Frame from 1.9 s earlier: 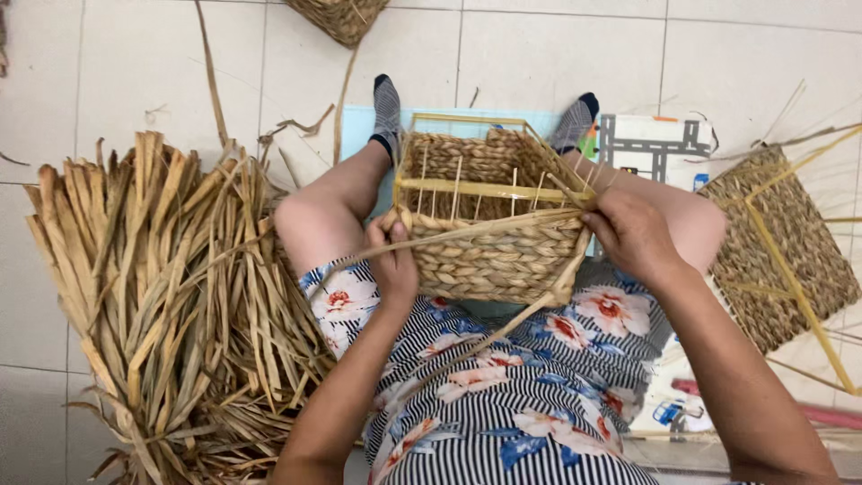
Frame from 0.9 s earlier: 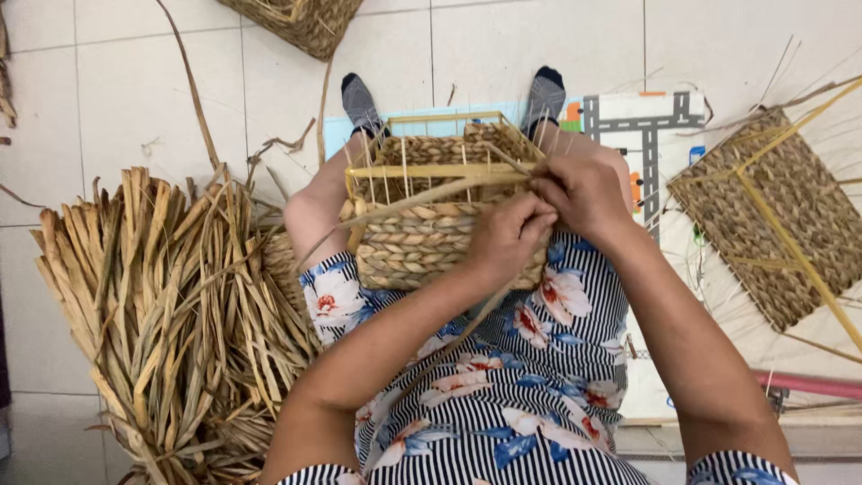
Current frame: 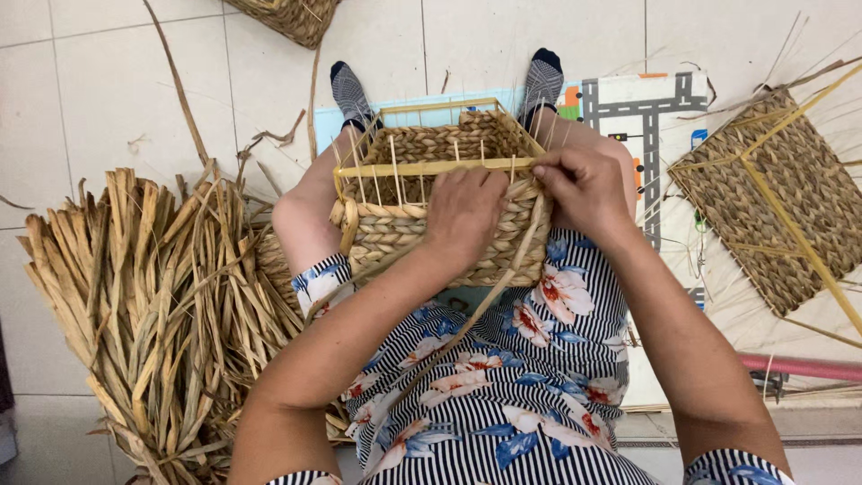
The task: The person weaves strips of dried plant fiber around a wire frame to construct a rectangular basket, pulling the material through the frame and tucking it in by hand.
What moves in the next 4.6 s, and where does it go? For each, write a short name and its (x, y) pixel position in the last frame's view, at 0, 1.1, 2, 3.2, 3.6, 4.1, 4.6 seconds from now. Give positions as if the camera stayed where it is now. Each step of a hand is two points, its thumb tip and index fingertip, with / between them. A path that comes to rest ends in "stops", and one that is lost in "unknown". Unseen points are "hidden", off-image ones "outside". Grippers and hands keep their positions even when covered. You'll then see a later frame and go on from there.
long wide dried fiber strip: (489, 299) (436, 89) (346, 150) (381, 156) (410, 240) (475, 332) (430, 310)
shorter thin dried fiber strip: (370, 269) hidden hidden (369, 258) (393, 256) (419, 255) (392, 279)
left hand: (503, 197)/(497, 195) (491, 199)/(496, 182) (461, 199)/(466, 186) (490, 215)/(487, 214) (513, 198)/(514, 187) (496, 190)/(492, 189) (484, 170)/(495, 180)
right hand: (540, 171)/(536, 163) (526, 181)/(529, 175) (517, 181)/(516, 180) (497, 194)/(502, 186) (512, 193)/(518, 179) (496, 201)/(505, 189) (485, 213)/(496, 205)

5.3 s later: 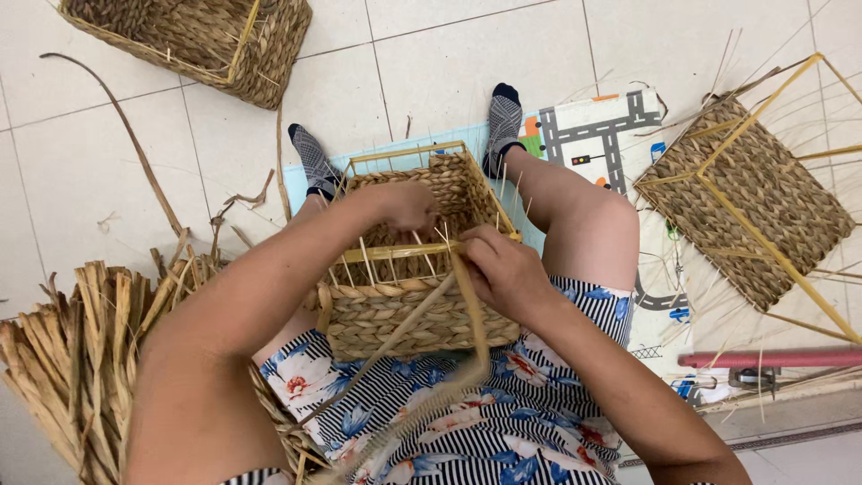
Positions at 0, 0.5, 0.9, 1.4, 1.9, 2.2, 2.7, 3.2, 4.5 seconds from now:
long wide dried fiber strip: (477, 361) (404, 349) (498, 379) (450, 217) (392, 203) (379, 201) (464, 236) (354, 177) (429, 225)
shorter thin dried fiber strip: (391, 339) (375, 364) (392, 343) (395, 340) (384, 349) (395, 349) (391, 342) (391, 334) (412, 310)
left hand: (427, 230)/(423, 240) (444, 237)/(474, 226) (438, 229)/(471, 235) (407, 189)/(429, 178) (338, 154)/(338, 138) (285, 151)/(248, 129) (448, 245)/(449, 222) (435, 242)/(439, 219) (419, 261)/(428, 216)
right hand: (462, 266)/(465, 252) (465, 262)/(469, 254) (463, 262)/(462, 250) (488, 240)/(479, 212) (480, 244)/(476, 212) (477, 253)/(472, 219) (475, 251)/(468, 219) (473, 246)/(468, 216) (447, 240)/(447, 232)

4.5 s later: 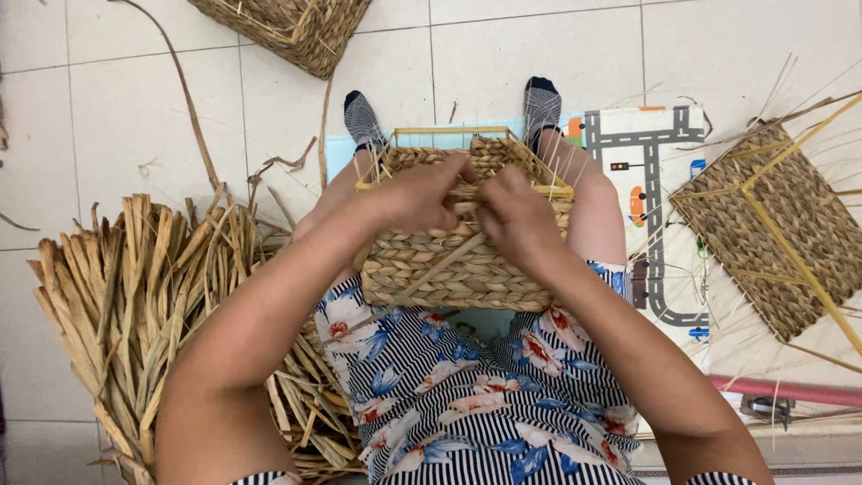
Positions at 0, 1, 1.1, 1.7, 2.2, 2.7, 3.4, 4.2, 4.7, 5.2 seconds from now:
long wide dried fiber strip: (465, 193) (655, 232) (654, 254) (689, 130) (663, 172) (604, 157) (601, 164) (599, 170) (593, 173) (607, 166)
shorter thin dried fiber strip: (434, 271) (434, 271) (434, 271) (434, 271) (434, 271) (398, 255) (354, 235) (502, 185) (492, 184) (480, 117)
left hand: (450, 226)/(463, 186) (473, 192)/(493, 179) (480, 196)/(493, 179) (498, 206)/(504, 175) (501, 203)/(499, 179) (512, 195)/(502, 183) (467, 203)/(468, 187) (480, 197)/(476, 191) (473, 199)/(480, 194) (506, 174)/(507, 154)
right hand: (481, 209)/(483, 200) (565, 215)/(574, 191) (528, 207)/(529, 198) (544, 153)/(541, 159) (569, 216)/(572, 224) (512, 195)/(534, 191) (503, 204)/(525, 193) (497, 211)/(515, 195) (493, 215)/(512, 195) (506, 215)/(528, 192)

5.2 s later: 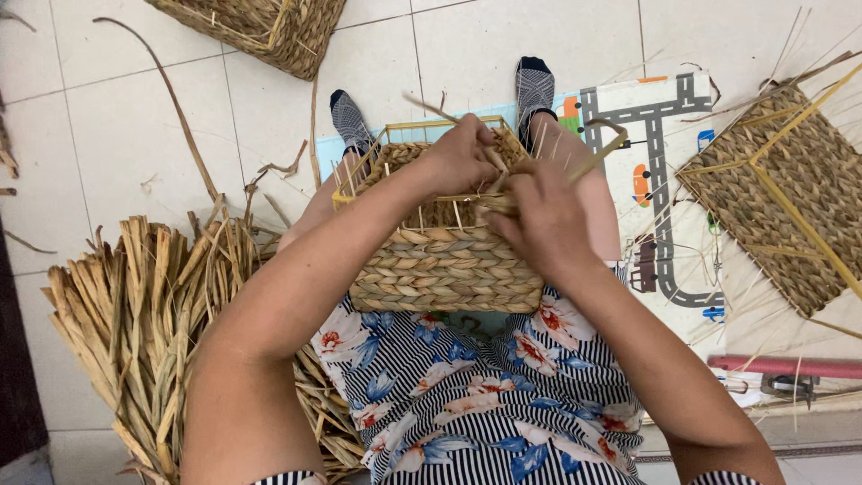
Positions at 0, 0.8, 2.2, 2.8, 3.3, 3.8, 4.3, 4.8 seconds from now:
long wide dried fiber strip: (593, 159) (504, 291) (536, 291) (548, 271) (577, 248) (581, 154) (544, 200) (563, 201)
shorter thin dried fiber strip: (451, 119) (530, 196) hidden hidden (506, 300) (549, 295) (546, 296) hidden
left hand: (491, 171)/(491, 149) (537, 167)/(517, 200) (506, 129)/(502, 170) (507, 186)/(505, 197) (523, 171)/(515, 170) (514, 184)/(514, 186) (516, 178)/(508, 186) (522, 192)/(525, 188)
right hand: (491, 217)/(511, 192) (535, 225)/(532, 215) (512, 216)/(532, 213) (542, 256)/(533, 226) (517, 241)/(512, 222) (601, 159)/(617, 121) (555, 209)/(577, 211) (569, 211)/(566, 213)

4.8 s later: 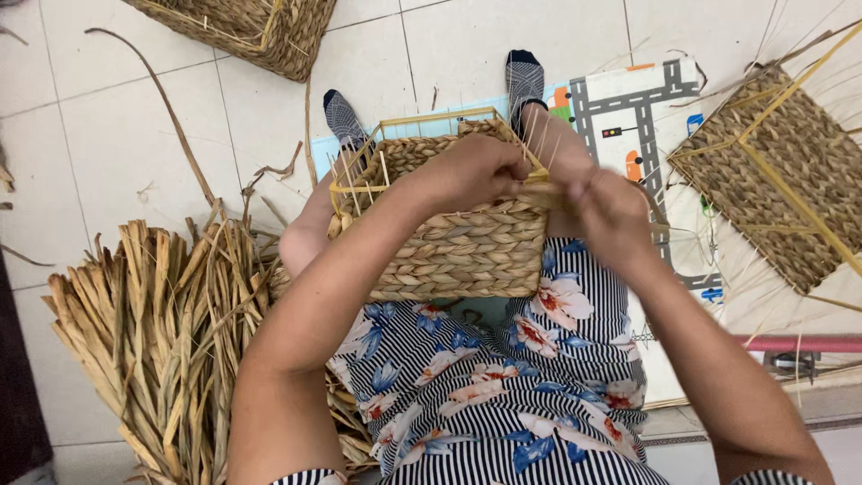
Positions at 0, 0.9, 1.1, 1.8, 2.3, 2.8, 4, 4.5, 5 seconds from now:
long wide dried fiber strip: (555, 193) (548, 201) (548, 204) (666, 96) (696, 199) (559, 212) (614, 212) (560, 196) (536, 186)
shorter thin dried fiber strip: hidden hidden hidden hidden (547, 218) (576, 267) stops
left hand: (513, 185)/(517, 181) (511, 180)/(516, 172) (520, 178)/(522, 171) (539, 175)/(533, 172) (535, 179)/(540, 176) (508, 169)/(508, 172) (495, 172)/(501, 170) (502, 186)/(510, 182) (521, 186)/(523, 183)
right hand: (562, 202)/(558, 205) (555, 180)/(567, 184) (566, 195)/(574, 200) (558, 195)/(564, 185) (549, 187)/(551, 180) (525, 205)/(521, 194) (548, 201)/(552, 196) (539, 197)/(547, 192) (553, 185)/(552, 175)

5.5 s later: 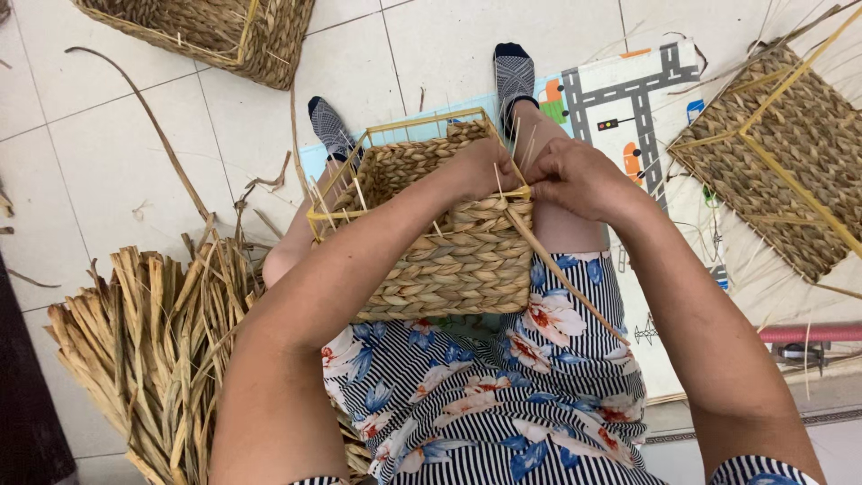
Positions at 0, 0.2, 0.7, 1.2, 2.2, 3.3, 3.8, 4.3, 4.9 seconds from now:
partly woven rectangular wire-frame basket: (424, 222) (425, 223) (422, 224) (428, 221) (473, 269) (498, 217) (509, 196) (518, 180) (498, 196)
long wide dried fiber strip: (520, 191) (519, 191) (691, 160) (675, 166) (595, 400) (495, 274) (492, 249) stops
shorter thin dried fiber strip: (563, 278) (563, 278) (563, 278) (603, 245) (527, 435) (399, 197) (408, 185) stops
left hand: (512, 190)/(499, 186) (514, 189)/(505, 188) (513, 135)/(504, 138) (538, 180)/(543, 177) (399, 398)/(411, 386) (348, 247)/(338, 248) (317, 355)/(315, 342) (359, 353)/(351, 350) (338, 354)/(330, 353)
right hand: (535, 194)/(531, 186) (534, 195)/(533, 189) (803, 157)/(802, 147) (649, 228)/(659, 212) (634, 98)/(617, 109) (642, 138)/(645, 128) unknown

